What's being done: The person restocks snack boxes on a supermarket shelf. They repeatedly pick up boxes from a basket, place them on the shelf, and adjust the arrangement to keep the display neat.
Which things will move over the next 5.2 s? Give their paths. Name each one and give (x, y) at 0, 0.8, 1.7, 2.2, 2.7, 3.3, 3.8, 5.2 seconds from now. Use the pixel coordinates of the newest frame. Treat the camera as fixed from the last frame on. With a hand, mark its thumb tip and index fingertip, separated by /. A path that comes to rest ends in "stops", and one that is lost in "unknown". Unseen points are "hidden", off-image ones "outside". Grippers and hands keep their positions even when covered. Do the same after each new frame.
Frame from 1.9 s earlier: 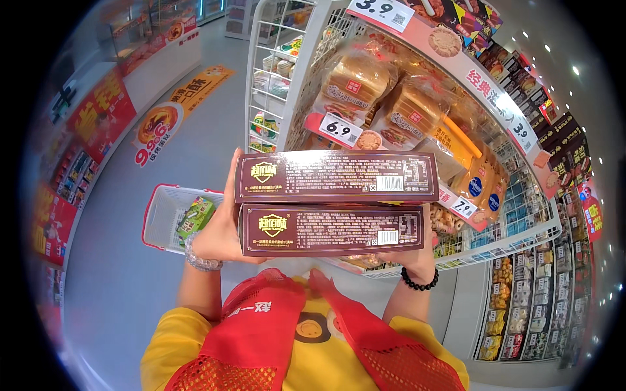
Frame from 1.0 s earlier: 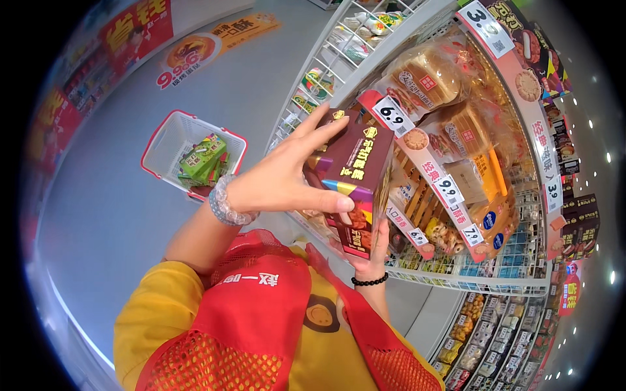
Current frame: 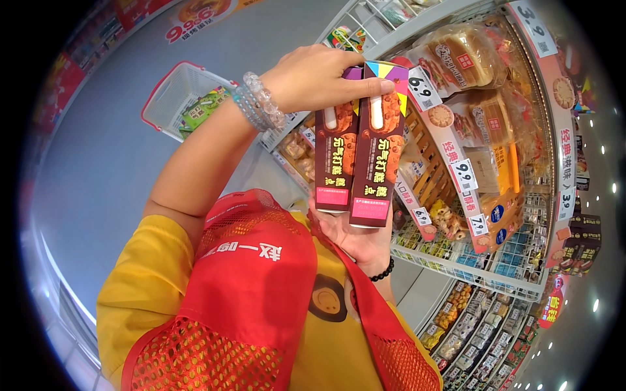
pair of dark brown snack boxes: (360, 145) (367, 140) (583, 232) (605, 198) (582, 185) (574, 180) (572, 193) (571, 200)
left hand: (387, 93)/(357, 75) (371, 86)/(369, 66) (587, 248)/(616, 163) unknown
right hand: (384, 182)/(336, 174) (397, 192)/(366, 173) (563, 287)/(583, 247) (581, 292)/(588, 288) (572, 277)/(580, 268) (582, 197)/(584, 167) (576, 213)/(583, 184) (607, 210)/(610, 192)

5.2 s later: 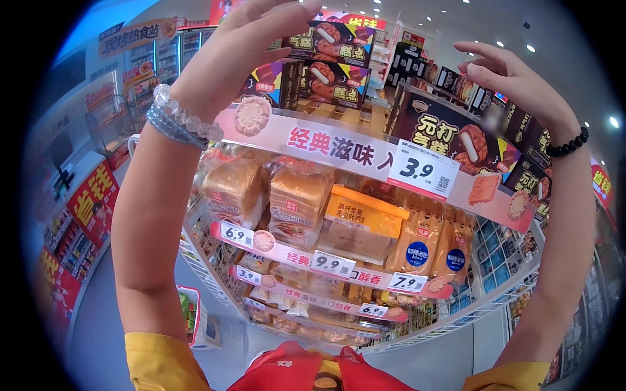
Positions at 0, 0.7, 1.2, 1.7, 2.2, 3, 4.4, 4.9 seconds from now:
dark brown snack box: (256, 84) (228, 85) (214, 82) (256, 15) (455, 39) (482, 87) stops
left hand: outside (140, 66)/(151, 50) (181, 80)/(161, 56) (214, 25)/(220, 8) (393, 33)/(371, 14) (438, 85)/(416, 53) (301, 115)/(364, 118) (237, 224)/(344, 225)
right hand: (467, 69)/(456, 49) (251, 80)/(279, 58) (259, 78)/(262, 40) outside (514, 56)/(490, 27) (502, 98)/(484, 60) (423, 153)/(427, 60) (342, 296)/(333, 224)

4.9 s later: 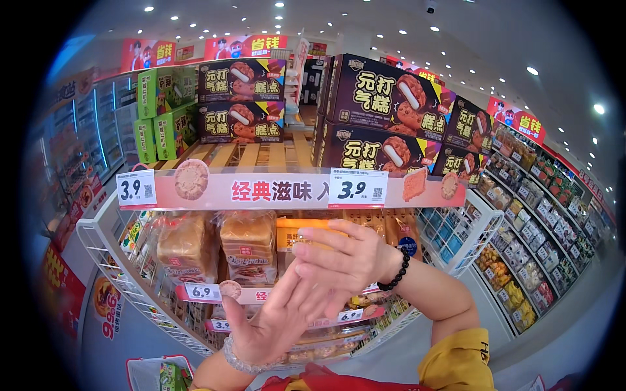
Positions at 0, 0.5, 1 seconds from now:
left hand: (220, 288)/(307, 259) (281, 315)/(317, 276) (288, 302)/(302, 291)
right hand: (328, 315)/(298, 261) (340, 316)/(316, 268) (521, 139)/(512, 137)

